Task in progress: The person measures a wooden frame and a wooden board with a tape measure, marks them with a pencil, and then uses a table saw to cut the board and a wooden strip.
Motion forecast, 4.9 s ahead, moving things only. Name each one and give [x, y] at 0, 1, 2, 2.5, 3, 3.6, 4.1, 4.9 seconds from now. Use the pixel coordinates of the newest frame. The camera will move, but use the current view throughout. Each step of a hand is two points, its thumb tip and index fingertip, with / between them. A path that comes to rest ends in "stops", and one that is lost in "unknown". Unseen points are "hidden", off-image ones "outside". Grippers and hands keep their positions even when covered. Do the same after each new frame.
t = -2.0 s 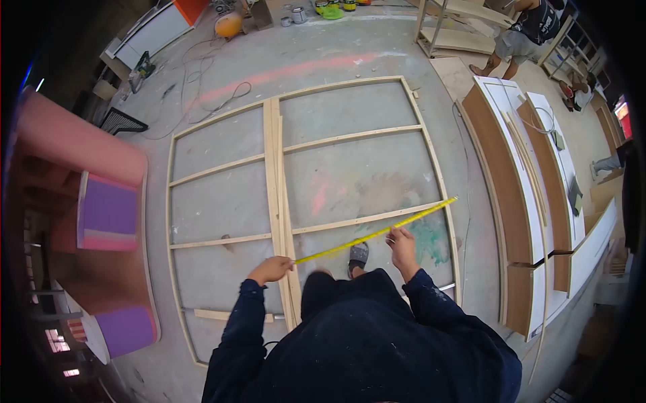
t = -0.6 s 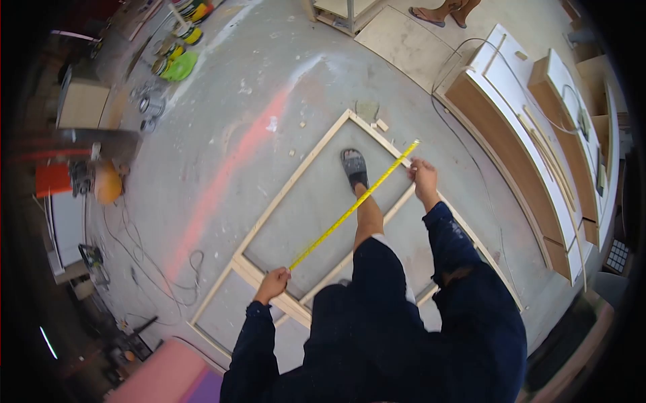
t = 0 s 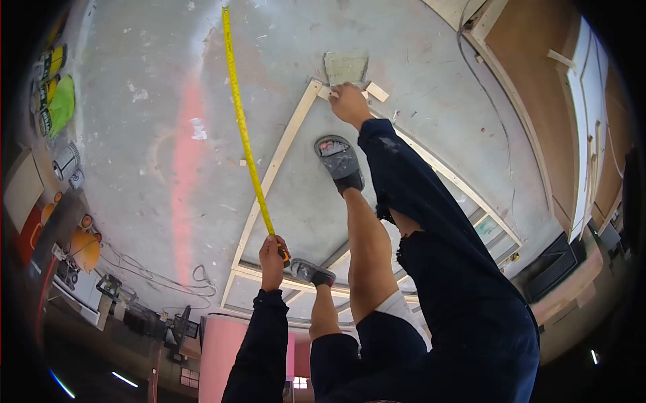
yellow tape measure with orange and black case: [283, 253] [261, 223] [254, 219] [256, 215] [257, 215] stops
left hand: [270, 235]/[283, 243] [260, 212]/[264, 223] [257, 215]/[260, 228] [258, 211]/[261, 225] [262, 213]/[263, 227] [263, 213]/[265, 227] [263, 214]/[266, 227] [264, 210]/[269, 222]
right hand: [331, 95]/[334, 90] [330, 93]/[337, 92] [316, 91]/[324, 86] stops

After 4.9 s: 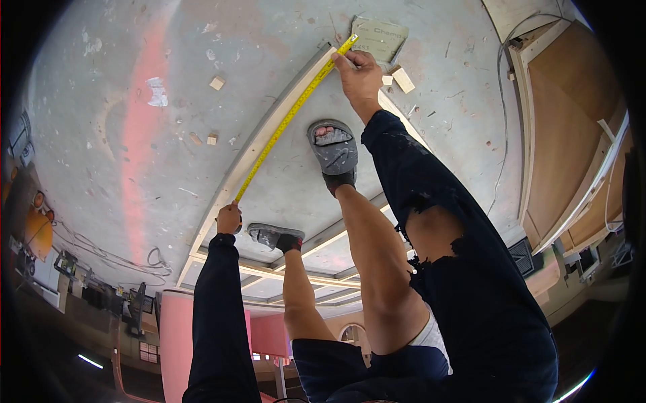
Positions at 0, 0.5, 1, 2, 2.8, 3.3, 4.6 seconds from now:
yellow tape measure with orange and black case: [235, 216] [233, 213] [221, 223] [211, 233] [213, 217] [194, 249] [191, 254]
left hand: [234, 200]/[239, 214] [232, 199]/[237, 213] [226, 207]/[228, 218] [208, 217]/[211, 222] [211, 224]/[212, 220] [192, 247]/[193, 248] [190, 257]/[189, 256]
right hand: [334, 56]/[347, 56] [335, 56]/[348, 56] [336, 52]/[346, 55] [351, 41]/[365, 37] [212, 210]/[209, 203] [211, 208]/[211, 203] [190, 226]/[191, 221]

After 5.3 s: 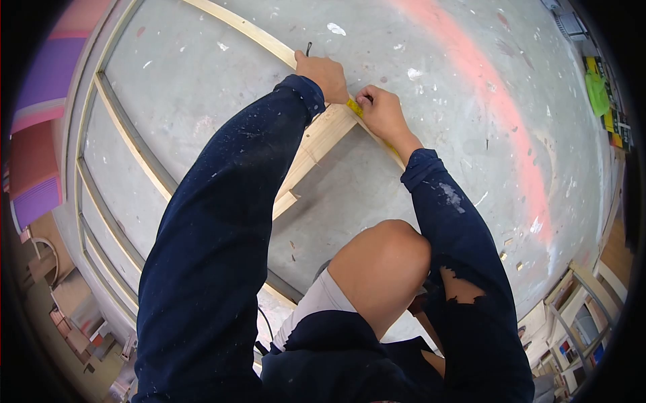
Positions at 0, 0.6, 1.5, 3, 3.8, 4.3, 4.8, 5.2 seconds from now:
yellow tape measure with orange and black case: [341, 98] [344, 98] [344, 97] [343, 96] [252, 176] [304, 186] [403, 177] [406, 170]
left hand: [337, 91]/[327, 83] [339, 92]/[328, 82] [341, 93]/[327, 84] [338, 93]/[326, 83] [254, 188]/[250, 174] [310, 199]/[309, 191] [412, 154]/[410, 139] [326, 101]/[320, 91]
right hand: [364, 99]/[360, 98] [362, 97]/[360, 97] [362, 100]/[360, 97] [379, 104]/[381, 104] [451, 204]/[438, 200] [470, 182]/[467, 171] [415, 147]/[402, 149] [416, 138]/[402, 150]

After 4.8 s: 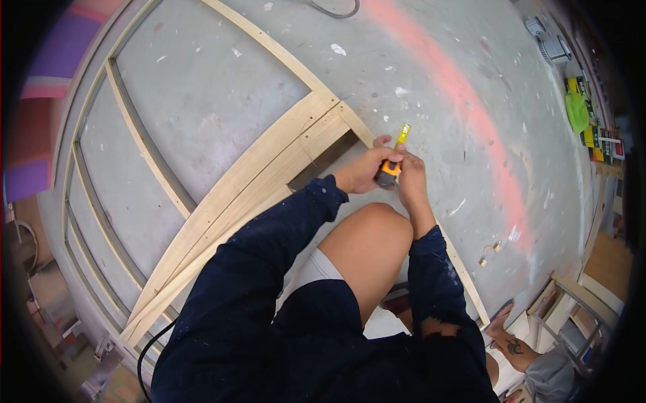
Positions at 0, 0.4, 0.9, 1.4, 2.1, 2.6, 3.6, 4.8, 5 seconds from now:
yellow tape measure with orange and black case: [389, 172] [391, 168] [389, 167] [388, 171] [384, 161] [380, 162] [497, 222] [539, 304] [533, 301]
long thin wooden strip: [207, 256] [207, 256] [207, 256] [207, 256] [207, 256] [207, 256] hidden [200, 213] [200, 167]
left hand: [397, 149]/[396, 141] [326, 105]/[322, 97] [337, 125]/[339, 118] [329, 115]/[337, 96] [328, 117]/[340, 99] [328, 117]/[341, 99] [332, 112]/[335, 91] [217, 190]/[212, 174] [226, 142]/[225, 121]
right hand: [400, 148]/[388, 151] [400, 142]/[388, 151] [382, 151]/[389, 158] [387, 149]/[384, 159] [383, 143]/[387, 150] [383, 146]/[388, 153] [503, 198]/[493, 206] [532, 303]/[545, 290] [527, 299]/[539, 286]

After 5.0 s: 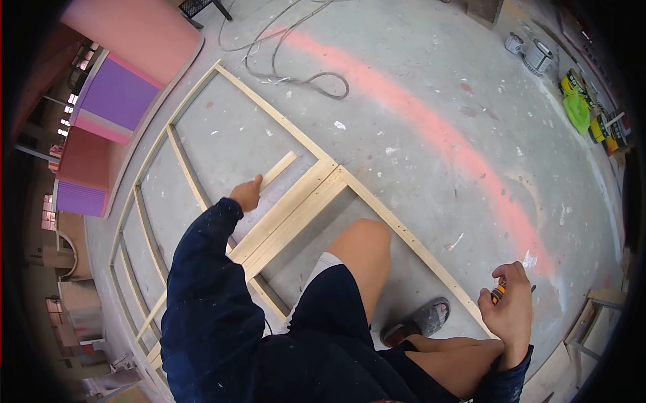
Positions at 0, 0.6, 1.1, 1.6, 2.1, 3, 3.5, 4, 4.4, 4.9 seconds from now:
yellow tape measure with orange and black case: [499, 293] [479, 282] [450, 328] outside hidden hidden outside outside outside hidden
long thin wooden strip: [237, 204] [229, 167] [175, 192] [175, 192] [175, 192] [175, 192] [175, 192] [175, 192] hidden hidden
left hand: [258, 195]/[257, 181] [289, 160]/[282, 149] [417, 249]/[382, 252] [146, 340]/[232, 395] outside outside outside outside outside unknown
right hand: [490, 293]/[501, 277] [477, 282]/[483, 267] [435, 325]/[445, 315] [150, 402]/[145, 368] [160, 231]/[177, 218] outside [149, 400]/[153, 397] [139, 402]/[138, 401] outside outside

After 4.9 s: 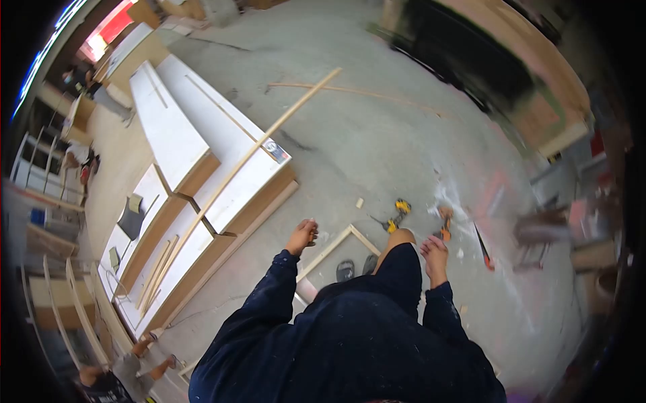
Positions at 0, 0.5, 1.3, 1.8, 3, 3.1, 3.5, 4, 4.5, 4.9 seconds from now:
yellow tape measure with orange and black case: [311, 235] hidden hidden [346, 3] [230, 31] [226, 32] [196, 32] [170, 31] [160, 31] [157, 27]
left hand: [313, 222]/[316, 227] [304, 191]/[302, 194] [367, 35]/[363, 43] outside/[346, 5] [229, 29]/[233, 30] [226, 31]/[229, 32] [197, 30]/[199, 32] [172, 29]/[172, 32] [160, 30]/[161, 31] [157, 26]/[158, 27]
right hand: [427, 241]/[428, 235] [447, 187]/[452, 185] [384, 32]/[381, 32] [347, 2]/[348, 4] outside outside [242, 9]/[242, 10] [196, 16]/[198, 17] [187, 20]/[188, 20] [184, 21]/[186, 21]

